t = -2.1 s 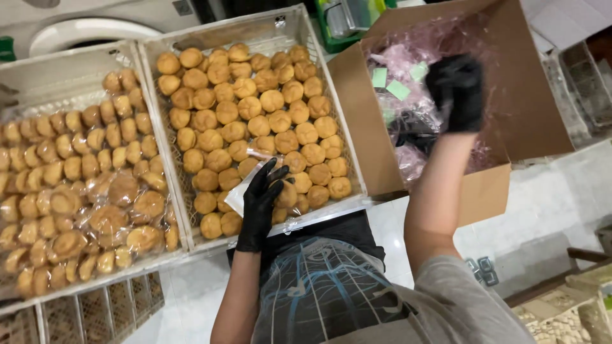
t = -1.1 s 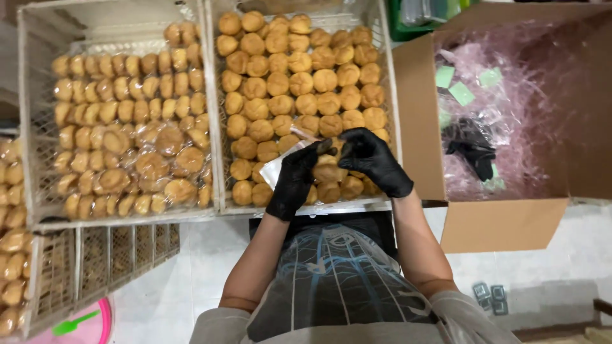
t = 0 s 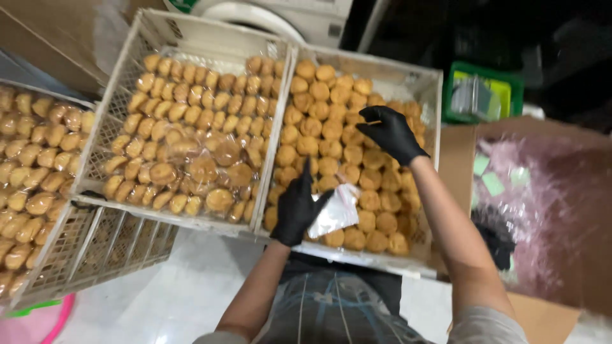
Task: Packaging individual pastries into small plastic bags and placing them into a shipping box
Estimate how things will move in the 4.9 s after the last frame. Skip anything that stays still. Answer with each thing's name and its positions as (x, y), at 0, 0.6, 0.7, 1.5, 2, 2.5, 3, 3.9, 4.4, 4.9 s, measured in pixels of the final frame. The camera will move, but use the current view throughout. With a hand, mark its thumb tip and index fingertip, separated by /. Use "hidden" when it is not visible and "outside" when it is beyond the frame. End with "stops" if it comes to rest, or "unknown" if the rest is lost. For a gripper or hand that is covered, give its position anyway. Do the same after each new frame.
round golden pastry: (362, 87) (368, 78) (377, 76) (378, 183) (384, 189) (374, 200) (372, 218) (366, 227) (368, 234) (379, 234)
small clear plastic bag: hidden hidden hidden (342, 197) (349, 201) (355, 209) (365, 222) (365, 225) (368, 228) (378, 229)
left hand: (334, 195)/(308, 169) (322, 190)/(328, 185) (327, 194)/(329, 186) (343, 197)/(338, 178) (357, 208)/(343, 186) (370, 213)/(358, 190) (379, 232)/(380, 206) (371, 216)/(369, 192) (375, 223)/(379, 200) (381, 218)/(385, 202)
right hand: (360, 133)/(362, 113) (361, 73)/(369, 68) (373, 66)/(376, 66) (374, 193)/(387, 165) (381, 197)/(394, 183) (377, 208)/(383, 192) (385, 220)/(382, 211) (373, 203)/(380, 199) (376, 206)/(384, 204) (573, 212)/(562, 208)

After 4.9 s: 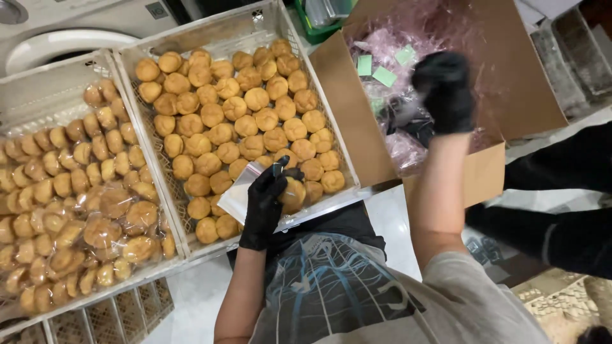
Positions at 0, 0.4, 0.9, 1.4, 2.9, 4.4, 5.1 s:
round golden pastry: (292, 193) (286, 186) (289, 178) (285, 210) hidden hidden hidden
round golden pastry: (199, 59) (199, 59) (199, 59) (199, 59) (188, 89) (295, 163) (303, 169)
small clear plastic bag: (291, 188) (286, 182) (289, 175) (285, 208) hidden hidden hidden
small clear plastic bag: hidden hidden hidden hidden (245, 179) (289, 176) (299, 181)
left hand: (285, 178)/(286, 158) (278, 175)/(279, 155) (283, 175)/(283, 160) (271, 204)/(259, 183) (238, 176)/(227, 168) (299, 177)/(283, 158) (313, 180)/(296, 155)
right hand: (440, 70)/(434, 71) (444, 43)/(443, 43) (297, 174)/(300, 157) (299, 186)/(290, 192) (187, 103)/(176, 101) (298, 167)/(295, 152) (308, 167)/(306, 156)

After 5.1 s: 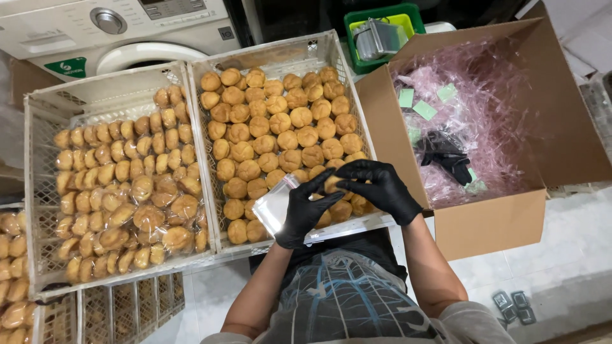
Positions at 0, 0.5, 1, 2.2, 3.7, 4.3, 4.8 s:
round golden pastry: (334, 183) (328, 199) (327, 208) (319, 191) (310, 215) hidden hidden
small clear plastic bag: (329, 194) (330, 205) (329, 204) (319, 184) (317, 213) hidden hidden
left hand: (342, 195)/(329, 170) (347, 200)/(339, 177) (336, 197)/(332, 174) (314, 190)/(318, 174) (309, 205)/(303, 203) (264, 188)/(202, 168) (289, 202)/(276, 188)
right hand: (339, 182)/(339, 171) (347, 189)/(343, 193) (334, 179)/(340, 171) (475, 113)/(464, 118) (328, 194)/(324, 199) (319, 188)/(319, 126) (246, 90)/(243, 72)

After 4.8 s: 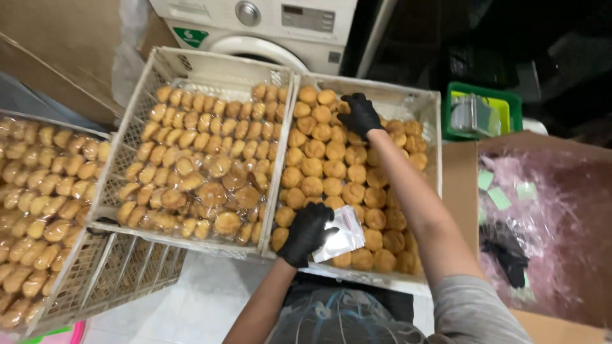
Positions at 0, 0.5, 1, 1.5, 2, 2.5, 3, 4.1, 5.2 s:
round golden pastry: (344, 107) (343, 103) (361, 110) (394, 200) (396, 215) (384, 221) (388, 225) (377, 247) (389, 257)
small clear plastic bag: hidden hidden hidden (346, 222) (364, 220) (367, 229) (380, 235) (380, 254) (393, 253)
left hand: (341, 233)/(333, 215) (333, 219)/(328, 211) (335, 215)/(336, 206) (342, 218)/(342, 206) (363, 228)/(357, 207) (377, 240)/(371, 218) (383, 245)/(377, 222) (391, 254)/(391, 232) (396, 247)/(400, 224)
right hand: (338, 115)/(342, 99) (337, 107)/(346, 94) (362, 108)/(358, 100) (389, 207)/(397, 183) (390, 225)/(403, 205) (389, 232)/(397, 216) (392, 233)/(402, 215) (396, 250)/(392, 249) (606, 223)/(603, 226)

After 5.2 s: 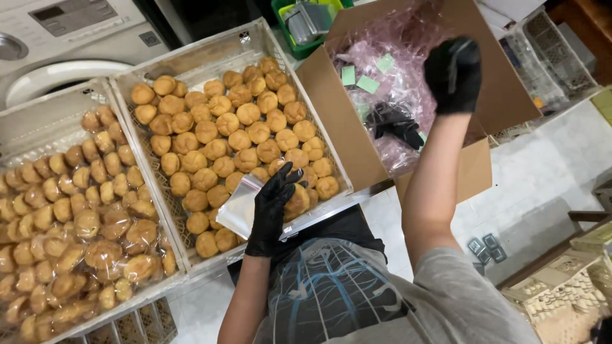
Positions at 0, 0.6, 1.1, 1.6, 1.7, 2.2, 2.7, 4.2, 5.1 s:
round golden pastry: (296, 199) (289, 192) (284, 194) (274, 222) (213, 219) hidden hidden hidden hidden
round golden pastry: (164, 85) (164, 85) (164, 85) (164, 85) (164, 85) (164, 85) (166, 87) (284, 155) (287, 166)
small clear plastic bag: (296, 194) (289, 187) (282, 190) (274, 220) (215, 217) hidden hidden hidden hidden
small clear plastic bag: hidden hidden hidden hidden hidden hidden hidden (240, 180) (269, 189)
left hand: (293, 187)/(289, 165) (291, 188)/(281, 168) (267, 176)/(269, 166) (269, 219)/(255, 206) (228, 221)/(210, 195) (243, 203)/(211, 192) (236, 203)/(230, 193) (241, 189)/(234, 186) (276, 187)/(264, 178)
right hand: (440, 57)/(440, 60) (360, 128)/(358, 133) (294, 184)/(291, 165) (297, 197)/(294, 204) (293, 194)/(290, 199) (240, 170)/(214, 121) (154, 91)/(164, 77) (282, 151)/(285, 133) (288, 157)/(297, 152)

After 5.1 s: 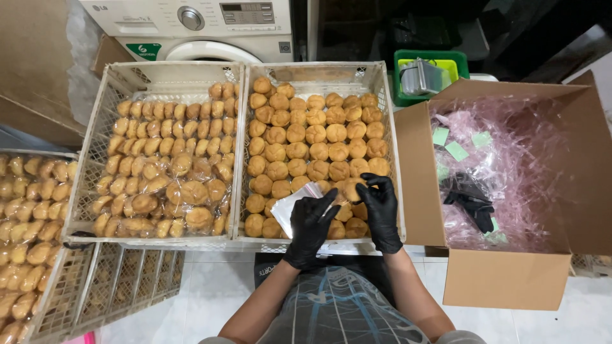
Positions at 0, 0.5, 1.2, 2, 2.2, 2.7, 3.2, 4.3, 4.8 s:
round golden pastry: (354, 190) (342, 193) (337, 201) (331, 210) (339, 214) (355, 225) (352, 216) (341, 223) (244, 214)
small clear plastic bag: (332, 203) (334, 201) (335, 207) (333, 216) (339, 215) (354, 223) (351, 212) (341, 220) (249, 212)
left hand: (337, 204)/(332, 191) (337, 209)/(329, 188) (343, 213)/(335, 192) (352, 213)/(345, 193) (348, 204)/(345, 184) (358, 212)/(361, 198) (351, 203)/(356, 188) (336, 213)/(338, 195) (264, 219)/(249, 188)
right hand: (359, 183)/(369, 182) (347, 200)/(351, 181) (350, 205)/(348, 196) (346, 206)/(342, 202) (346, 199)/(345, 192) (357, 202)/(366, 197) (534, 131)/(543, 121) (354, 215)/(351, 204) (342, 225)/(339, 226)

